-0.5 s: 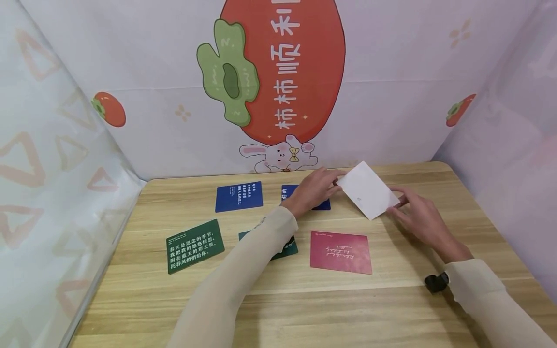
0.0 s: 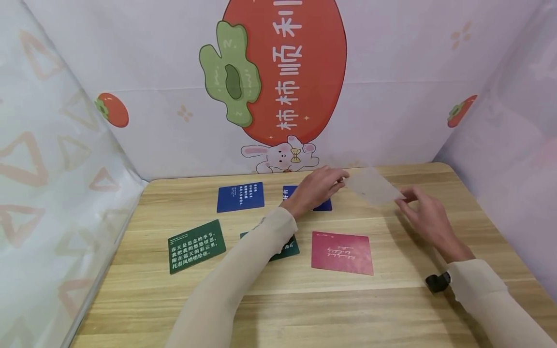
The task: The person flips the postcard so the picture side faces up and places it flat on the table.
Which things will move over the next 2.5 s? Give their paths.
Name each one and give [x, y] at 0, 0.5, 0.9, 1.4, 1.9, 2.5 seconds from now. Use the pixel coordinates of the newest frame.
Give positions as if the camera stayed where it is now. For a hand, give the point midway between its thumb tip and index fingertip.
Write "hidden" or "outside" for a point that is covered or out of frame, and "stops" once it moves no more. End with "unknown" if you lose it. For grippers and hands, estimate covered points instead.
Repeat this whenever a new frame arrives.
white postcard with calligraphy: [372, 188] [378, 195] [379, 201] [373, 205] stops
left hand: [349, 182] [358, 194] [354, 204] [349, 209] [351, 205] [347, 209]
right hand: [402, 199] [406, 202] [404, 203] [393, 209] stops

